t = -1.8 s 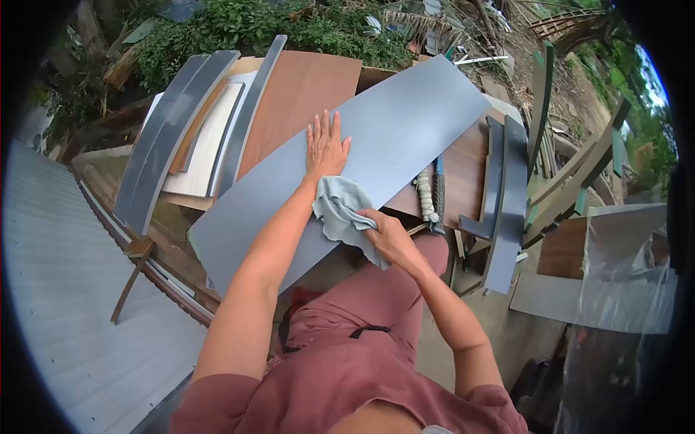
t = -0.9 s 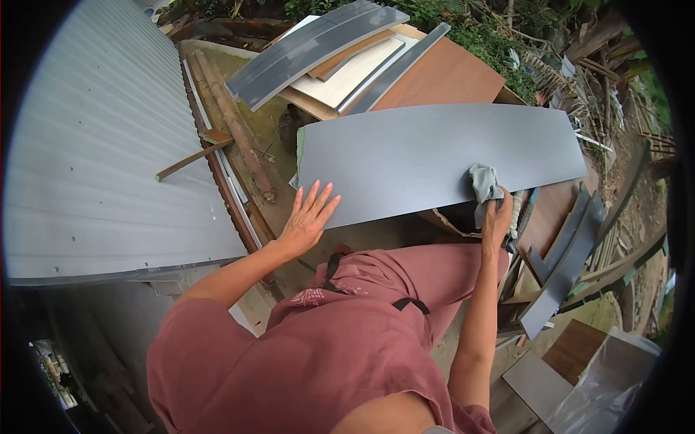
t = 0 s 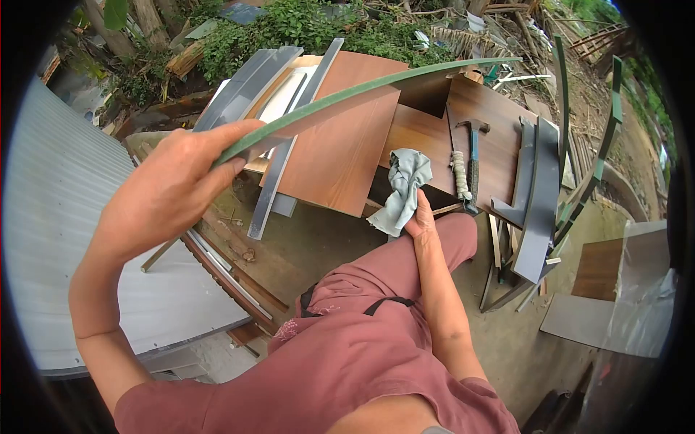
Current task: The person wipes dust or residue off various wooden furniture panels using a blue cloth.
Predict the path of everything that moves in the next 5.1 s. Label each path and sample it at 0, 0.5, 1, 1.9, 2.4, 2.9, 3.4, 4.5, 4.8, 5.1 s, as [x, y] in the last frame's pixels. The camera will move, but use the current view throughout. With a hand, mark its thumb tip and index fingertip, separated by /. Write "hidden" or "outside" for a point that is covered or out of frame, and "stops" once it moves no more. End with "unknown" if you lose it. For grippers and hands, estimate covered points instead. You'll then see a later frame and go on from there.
light blue cloth: [402, 187] [412, 189] [408, 168] [273, 204] [356, 145] [390, 122] [348, 117] [407, 44] [435, 52] [413, 70]
large gray panel: [364, 95] [353, 133] [348, 157] [345, 150] [329, 154] [332, 141] [334, 136] [382, 84] [378, 88] [369, 95]
left hand: [233, 167]/[255, 129] [224, 148]/[235, 146] [259, 211]/[270, 214] [255, 207]/[259, 205] [220, 208]/[223, 210] [288, 173]/[275, 150] [355, 160]/[347, 137] [369, 141]/[363, 116] stops
right hand: [416, 186]/[404, 183] [425, 188]/[415, 183] [409, 190]/[415, 172] [296, 202]/[276, 194] [373, 158]/[364, 140] [402, 136]/[399, 121] [366, 128]/[354, 112] [407, 53]/[408, 45] [432, 61]/[436, 54] [414, 81]/[416, 72]

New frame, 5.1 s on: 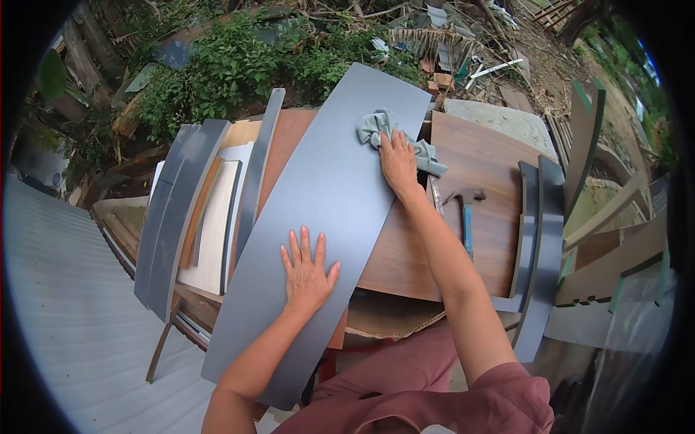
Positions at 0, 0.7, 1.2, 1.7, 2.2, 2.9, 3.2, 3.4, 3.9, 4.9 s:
light blue cloth: [380, 130] [351, 354] [325, 379] [377, 383] [421, 401] [540, 376] [540, 370] [541, 377] [482, 408] [269, 337]
large gray panel: [324, 212] [286, 305] [302, 299] [344, 348] [405, 365] [517, 354] [522, 329] [521, 326] [501, 378] [501, 378]
narrow dark gray strip: [255, 168] [255, 168] [255, 168] [255, 168] [255, 168] [255, 168] [255, 168] [255, 168] [255, 168] [261, 238]
left hand: [335, 265]/[320, 234] [209, 313]/[197, 301] [206, 341]/[210, 343] [253, 395]/[259, 391] [295, 402]/[292, 402] [454, 402]/[441, 388] [468, 404]/[457, 384] [465, 407]/[455, 383] [301, 381]/[276, 355] [243, 394]/[249, 377]
right hand: [383, 148]/[384, 133] [368, 344]/[354, 340] [324, 360]/[313, 359] [379, 359]/[372, 349] [433, 375]/[425, 374] [547, 351]/[545, 357] [546, 345]/[544, 352] [557, 358]/[559, 354] [520, 391]/[518, 378] [290, 354]/[279, 343]

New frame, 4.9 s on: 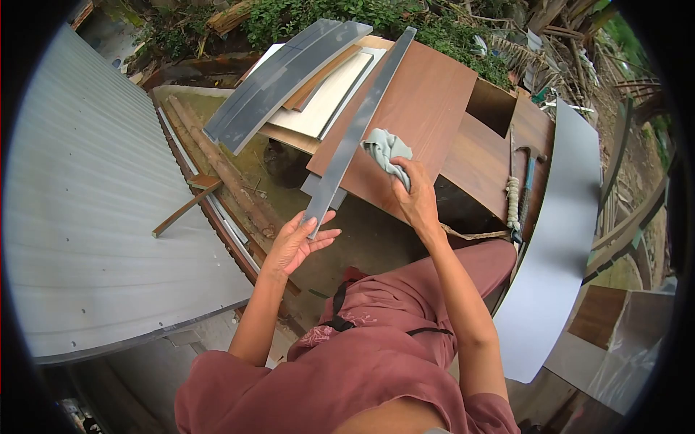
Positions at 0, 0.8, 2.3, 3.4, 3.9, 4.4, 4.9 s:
light blue cloth: [388, 152] [388, 134] [440, 131] [467, 142] [188, 265] [493, 151] [508, 169]
narrow dark gray strip: [358, 125] [355, 201] [313, 159] [334, 178] [354, 181] [362, 186] [363, 182]
left hand: [314, 217]/[323, 209] [252, 311]/[263, 303] [80, 225]/[101, 196] [86, 246]/[88, 219] [57, 288]/[31, 263] [71, 285]/[45, 277] [74, 271]/[49, 258]
right hand: [395, 179]/[394, 160] [398, 152]/[396, 142] [448, 162]/[453, 142] [470, 165]/[476, 152] [229, 281]/[216, 268] [496, 170]/[500, 158] [508, 189]/[515, 172]

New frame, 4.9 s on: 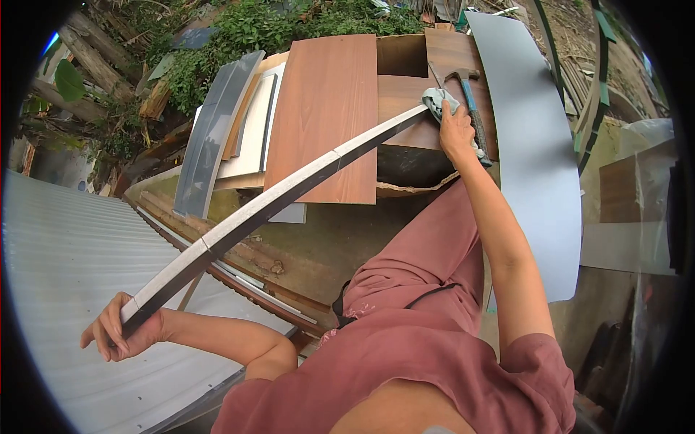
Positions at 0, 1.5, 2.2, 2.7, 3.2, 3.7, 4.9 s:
light blue cloth: [439, 103] [565, 287] [594, 294] [598, 235] [373, 166] [373, 167] [308, 135]
narrow dark gray strip: [285, 193] [573, 147] [565, 144] stops
reddish-brown wood-grain panel: [325, 114] [325, 114] [325, 114] [325, 114] [325, 114] [329, 123] [263, 196]
left hand: [102, 346]/[83, 343] [369, 166]/[338, 139] [367, 169]/[345, 141] [284, 200]/[285, 200] [309, 208]/[317, 207] [290, 199]/[317, 193] [160, 276]/[174, 253]
right hand: [449, 122]/[447, 102] [573, 253]/[583, 255] [612, 262]/[617, 263] [630, 210]/[627, 206] [368, 164]/[378, 159] [366, 161]/[365, 157] [319, 148]/[321, 124]

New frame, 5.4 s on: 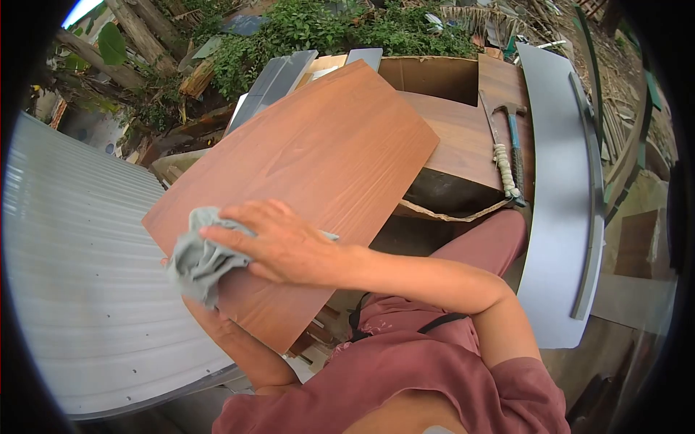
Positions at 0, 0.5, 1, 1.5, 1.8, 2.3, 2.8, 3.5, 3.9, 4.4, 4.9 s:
light blue cloth: [206, 256] [432, 112] [156, 254] [447, 96] [430, 157] [451, 238] [400, 289] [392, 272] [393, 203] [312, 196] [379, 163]
reddish-brown wood-grain panel: [304, 179] [302, 186] [307, 172] [301, 178] [305, 165] [351, 193] [348, 197] [318, 208] [312, 211] [320, 209] [308, 212]
left hand: [167, 265]/[181, 245] [168, 275]/[187, 245] [155, 277]/[178, 236] [168, 288]/[182, 247] [178, 289]/[180, 235] [238, 293]/[239, 247] [188, 318]/[173, 242] [215, 257]/[227, 241] [203, 251]/[219, 236] [202, 255]/[221, 237] [194, 262]/[213, 242]
right hand: [249, 263]/[210, 231] [432, 124]/[438, 119] [206, 276]/[166, 259] [438, 108]/[438, 112] [415, 163]/[415, 170] [515, 182]/[452, 167] [405, 236]/[392, 240] [381, 237]/[368, 245] [382, 250]/[395, 214] [326, 241]/[315, 211] [372, 181]/[383, 169]

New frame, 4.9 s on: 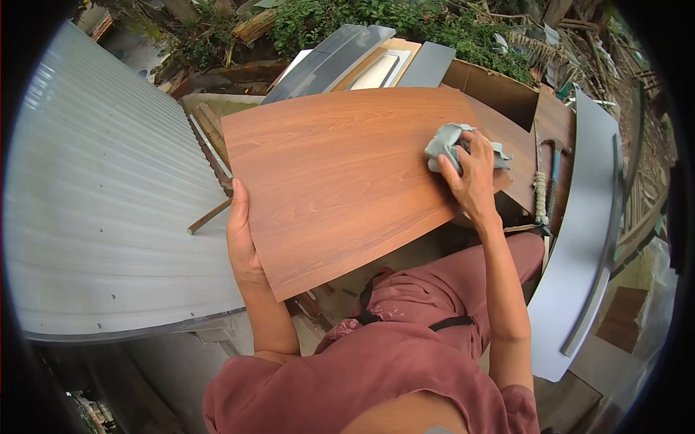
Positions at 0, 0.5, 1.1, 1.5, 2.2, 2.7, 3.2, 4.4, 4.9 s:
light blue cloth: [452, 146] [388, 55] [518, 166] [525, 159] [501, 155] [386, 294] [557, 290] [611, 279] [599, 311]
reddish-brown wood-grain panel: [353, 176] [367, 169] [394, 155] [418, 151] [421, 159] [419, 167] [556, 209] [581, 236] [587, 211]
left hand: [236, 183]/[263, 170] [233, 198]/[259, 171] [229, 196]/[251, 167] [232, 201]/[255, 167] [249, 194]/[278, 160] [250, 210]/[279, 175] [406, 201]/[451, 187] [516, 265]/[517, 249] [532, 233]/[529, 211]
right hand: [442, 160]/[453, 153] [369, 84]/[385, 73] [495, 174]/[507, 174] [516, 166]/[525, 161] [495, 159]/[506, 159] [428, 243]/[383, 229] [579, 244]/[558, 232] [603, 281]/[610, 287] [594, 309]/[606, 307]

